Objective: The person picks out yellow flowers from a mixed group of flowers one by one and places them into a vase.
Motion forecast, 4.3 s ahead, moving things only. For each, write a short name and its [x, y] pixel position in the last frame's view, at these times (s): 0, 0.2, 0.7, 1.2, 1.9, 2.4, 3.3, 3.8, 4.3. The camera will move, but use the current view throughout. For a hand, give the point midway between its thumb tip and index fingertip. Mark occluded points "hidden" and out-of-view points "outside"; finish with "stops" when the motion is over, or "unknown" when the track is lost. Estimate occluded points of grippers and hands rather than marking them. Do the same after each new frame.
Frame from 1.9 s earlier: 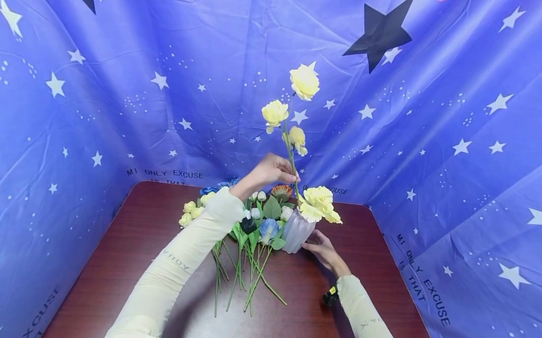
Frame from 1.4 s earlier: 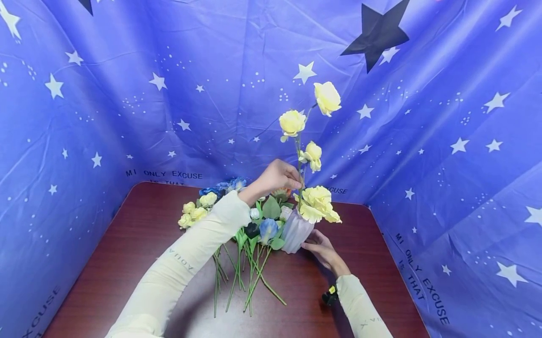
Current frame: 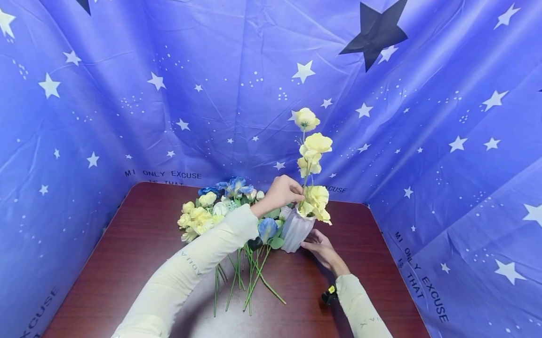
yellow three-bloom flower stem: [308, 162] [310, 164] [309, 164] [311, 173] [300, 175] stops

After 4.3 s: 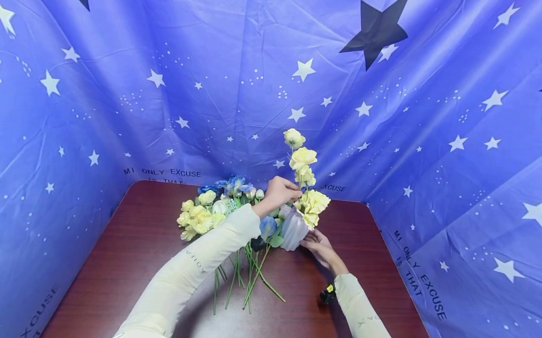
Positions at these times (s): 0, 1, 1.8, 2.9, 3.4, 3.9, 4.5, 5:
left hand: [309, 193] [307, 194] [287, 193] [242, 199] [228, 220] [221, 228] [211, 247] [211, 247]

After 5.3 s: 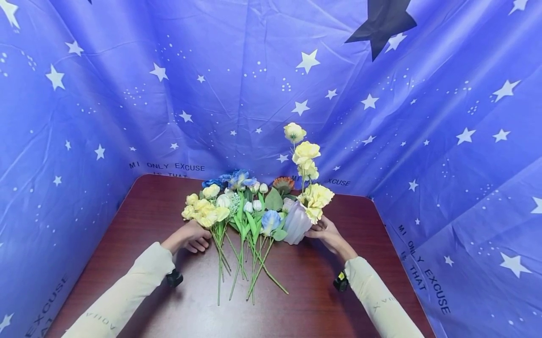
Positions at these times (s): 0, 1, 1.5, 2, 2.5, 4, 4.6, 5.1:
yellow ruffled iris stem: [209, 214] [209, 214] [209, 214] [210, 213] [213, 210] [220, 212] [223, 209] [226, 207]
left hand: [215, 240] [220, 240] [222, 240] [222, 239] [222, 236] [224, 237] [226, 234] [228, 231]

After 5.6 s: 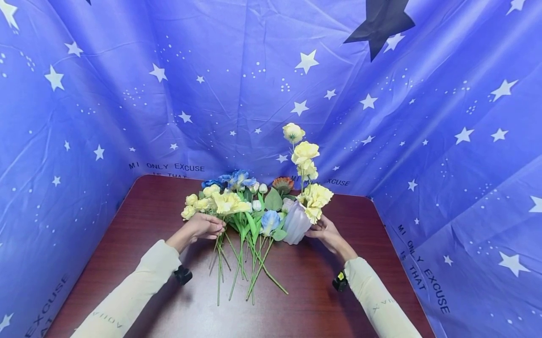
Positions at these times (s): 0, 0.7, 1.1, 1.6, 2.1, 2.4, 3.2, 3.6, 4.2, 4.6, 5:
yellow ruffled iris stem: [229, 205] [231, 203] [235, 200] [238, 196] [246, 191] [253, 188] [266, 178] [268, 174] [271, 166] [271, 162] [271, 160]
left hand: [230, 227] [231, 227] [234, 224] [238, 219] [243, 213] [251, 208] [269, 200] [272, 196] [275, 190] [276, 186] [280, 184]

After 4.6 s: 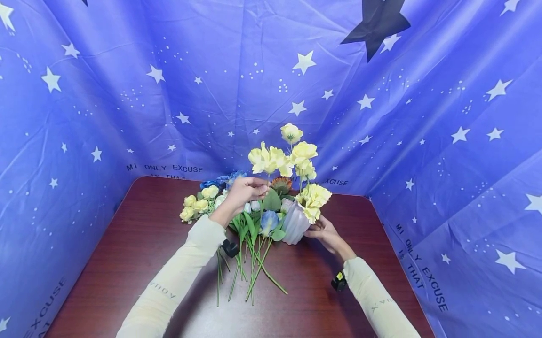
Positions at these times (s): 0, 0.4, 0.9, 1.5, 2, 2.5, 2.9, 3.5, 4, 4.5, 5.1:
yellow ruffled iris stem: [269, 162] [269, 160] [271, 156] [272, 152] [273, 152] [276, 153] [280, 156] [290, 163] [301, 170] [309, 176] [312, 182]
left hand: [275, 186] [278, 184] [283, 181] [287, 174] [292, 173] [297, 174] [299, 175] [304, 181] [305, 188] [306, 194] [308, 193]

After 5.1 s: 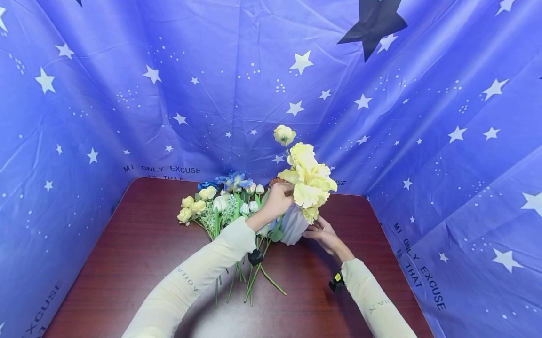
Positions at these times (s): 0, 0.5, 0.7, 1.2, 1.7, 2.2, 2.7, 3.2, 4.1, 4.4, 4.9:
yellow ruffled iris stem: [310, 182] [314, 186] [315, 185] [314, 184] [314, 183] [316, 187] [316, 187] [318, 188] [321, 191] [320, 189] [319, 185]
left hand: [306, 193] [311, 194] [312, 193] [311, 194] [313, 194] [312, 198] [312, 198] [316, 198] [318, 200] [318, 198] [318, 196]

